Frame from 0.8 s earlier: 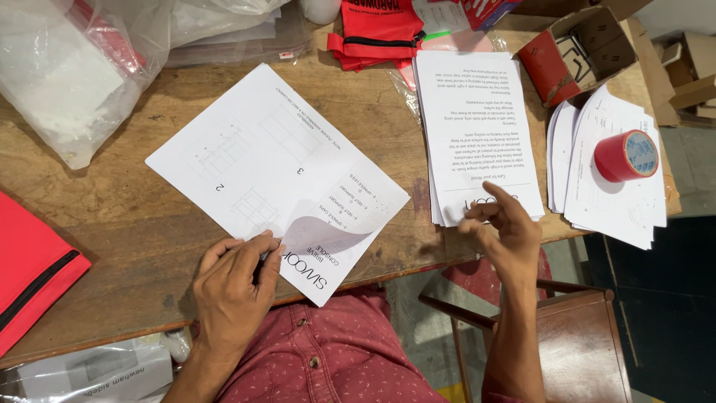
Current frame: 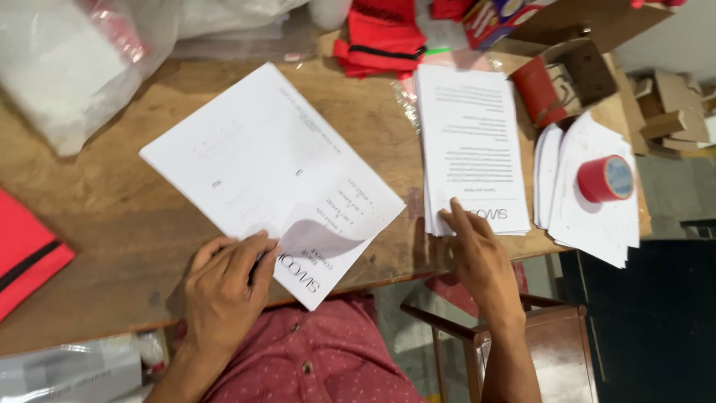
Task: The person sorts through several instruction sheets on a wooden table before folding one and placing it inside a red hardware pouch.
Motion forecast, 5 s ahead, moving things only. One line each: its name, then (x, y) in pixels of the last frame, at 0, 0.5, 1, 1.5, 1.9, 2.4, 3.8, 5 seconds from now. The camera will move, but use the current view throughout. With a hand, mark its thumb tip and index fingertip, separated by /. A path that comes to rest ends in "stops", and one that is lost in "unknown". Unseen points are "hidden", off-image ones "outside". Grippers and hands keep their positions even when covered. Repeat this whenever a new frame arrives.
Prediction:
white assembly instruction sheet with diagrams: (274, 179) (269, 182) (270, 182) (270, 181) (271, 183) (259, 191) (301, 182) (292, 140)
white Swoon care sheet with text: (472, 151) (472, 151) (469, 148) (469, 149) (470, 150) (466, 143) (321, 203) (291, 148)
left hand: (269, 254)/(263, 243) (266, 255)/(260, 245) (267, 256)/(261, 243) (267, 256)/(261, 241) (269, 257)/(263, 246) (263, 263)/(253, 247) (337, 242)/(357, 223) (206, 146)/(132, 83)
right hand: (453, 242)/(453, 198) (446, 229)/(457, 193) (450, 225)/(464, 194) (455, 223)/(464, 195) (458, 220)/(467, 196) (489, 226)/(488, 218) (398, 227)/(423, 191) (389, 146)/(396, 114)

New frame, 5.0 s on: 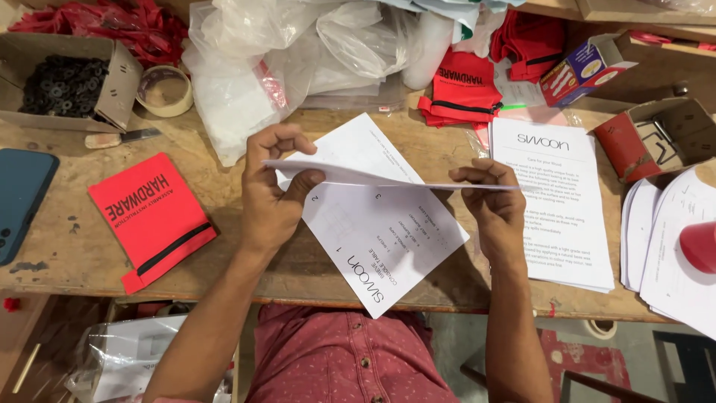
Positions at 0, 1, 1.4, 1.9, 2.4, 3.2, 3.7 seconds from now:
white assembly instruction sheet with diagrams: (386, 179) (376, 218) (383, 216) (355, 227) stops
left hand: (331, 176)/(300, 134) (273, 201)/(278, 184) (280, 198)/(283, 186) (295, 198)/(292, 181) (298, 199)/(294, 183) (296, 198)/(290, 180) (300, 199)/(290, 177)
right hand: (465, 193)/(473, 166) (456, 211)/(456, 193) (467, 215)/(478, 192) (407, 267)/(366, 242) (402, 274)/(360, 255) (369, 298)/(358, 247) (355, 196)/(361, 162)

